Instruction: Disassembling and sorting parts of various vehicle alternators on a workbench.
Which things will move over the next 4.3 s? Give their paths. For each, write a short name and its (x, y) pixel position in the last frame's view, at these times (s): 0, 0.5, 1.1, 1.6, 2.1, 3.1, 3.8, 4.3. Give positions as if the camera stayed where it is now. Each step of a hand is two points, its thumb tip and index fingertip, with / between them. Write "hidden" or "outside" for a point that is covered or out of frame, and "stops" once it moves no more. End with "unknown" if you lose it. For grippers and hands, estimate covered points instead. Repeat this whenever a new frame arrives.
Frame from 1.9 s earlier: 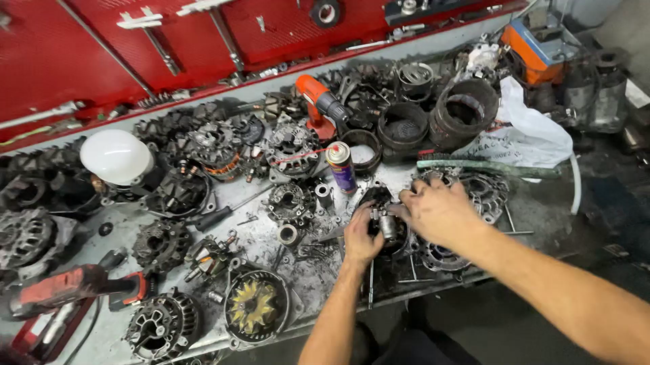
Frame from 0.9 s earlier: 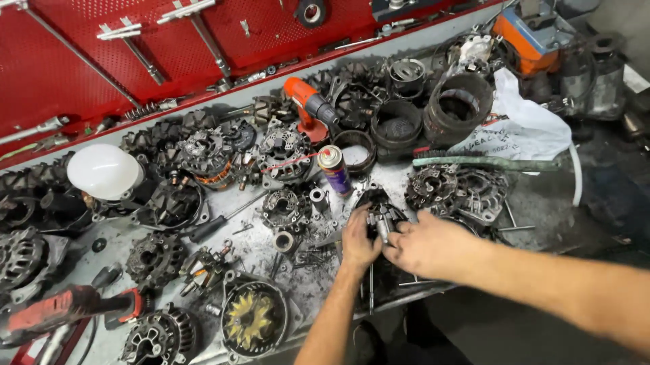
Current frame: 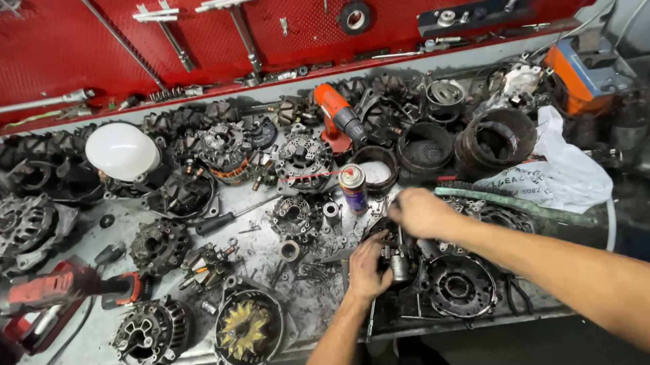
right hand: (394, 211)/(409, 215) (444, 235)/(443, 228) (398, 289)/(405, 286) (378, 219)/(398, 211) (414, 249)/(406, 225) (432, 252)/(412, 248) (371, 221)/(382, 227) (441, 221)/(436, 214)

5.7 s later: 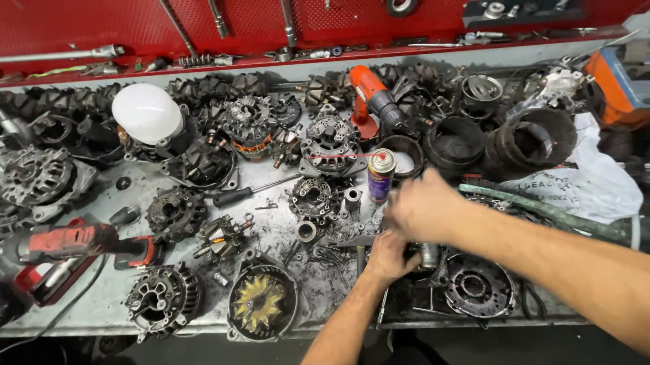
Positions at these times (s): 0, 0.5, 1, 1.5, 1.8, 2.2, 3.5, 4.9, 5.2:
left hand: (422, 255)/(409, 242) (425, 254)/(417, 240) (419, 257)/(415, 235) (417, 254)/(415, 236) (420, 257)/(414, 238) (418, 256)/(416, 238) (415, 253)/(413, 232) (418, 256)/(420, 232) (423, 259)/(422, 231)
right hand: (396, 225)/(407, 215) (490, 261)/(479, 248) (392, 239)/(404, 244) (472, 275)/(488, 279) (403, 241)/(409, 238) (469, 222)/(478, 220) (398, 253)/(401, 249) (458, 292)/(456, 279) (425, 292)/(425, 283)

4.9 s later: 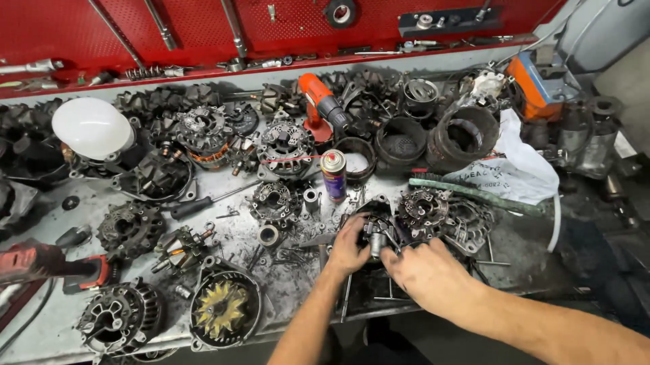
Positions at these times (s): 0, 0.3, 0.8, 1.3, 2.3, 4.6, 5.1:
steel bearing puller with T-handle: (377, 229) (377, 228) (380, 229) (379, 244) outside hidden hidden
large chrome socket: (377, 245) (379, 241) (419, 302) outside outside hidden (382, 331)
left hand: (371, 243)/(372, 221) (375, 245)/(373, 220) (390, 243)/(372, 232) (393, 254)/(378, 242) outside unknown
right hand: (402, 270)/(400, 258) (374, 274)/(373, 266) (418, 200)/(428, 182) outside/(449, 363) outside outside outside/(387, 351)

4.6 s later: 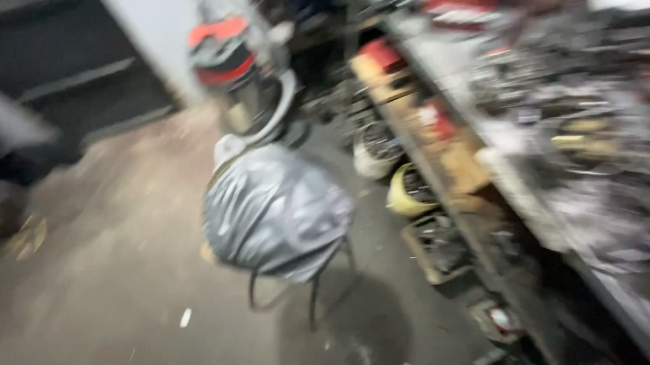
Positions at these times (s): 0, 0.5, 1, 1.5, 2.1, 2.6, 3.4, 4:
steel bearing puller with T-handle: hidden hidden hidden (600, 168) (598, 182) (587, 210) (558, 204) (453, 183)
large chrome socket: hidden (566, 309) (590, 223) (591, 243) stops
small ball bearing with orange seal: hidden hidden hidden hidden hidden hidden (576, 284) (470, 266)
right hand: outside/(410, 363) (552, 309)/(571, 304) (571, 235)/(587, 222) (513, 255)/(523, 254) (577, 207)/(591, 209) (584, 238)/(588, 240) (567, 307)/(573, 296) (478, 284)/(487, 273)

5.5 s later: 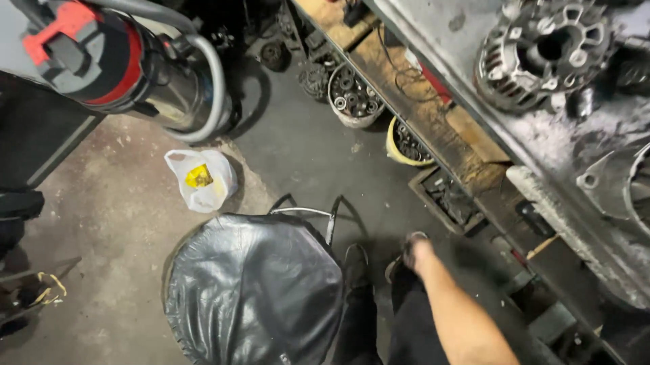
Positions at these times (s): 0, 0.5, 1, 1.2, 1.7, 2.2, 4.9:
steel bearing puller with T-handle: hidden hidden (453, 325) (503, 323) (500, 250) (371, 106) hidden
right hand: (411, 233)/(406, 241) (398, 306)/(396, 299) (472, 358)/(472, 331) (505, 353)/(514, 328) (624, 315)/(629, 298) (639, 271)/(641, 264) outside

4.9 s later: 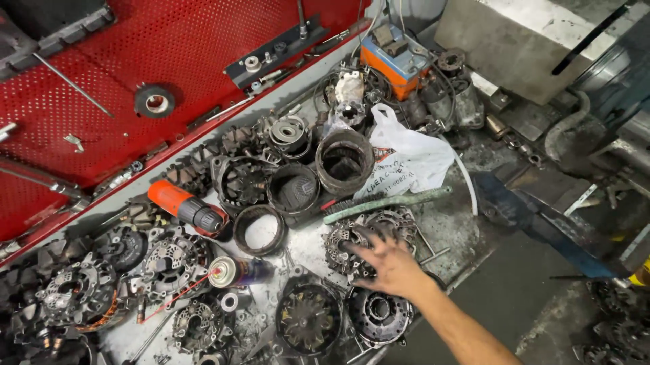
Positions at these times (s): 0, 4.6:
right hand: (353, 282)/(346, 244) (243, 272)/(222, 207)

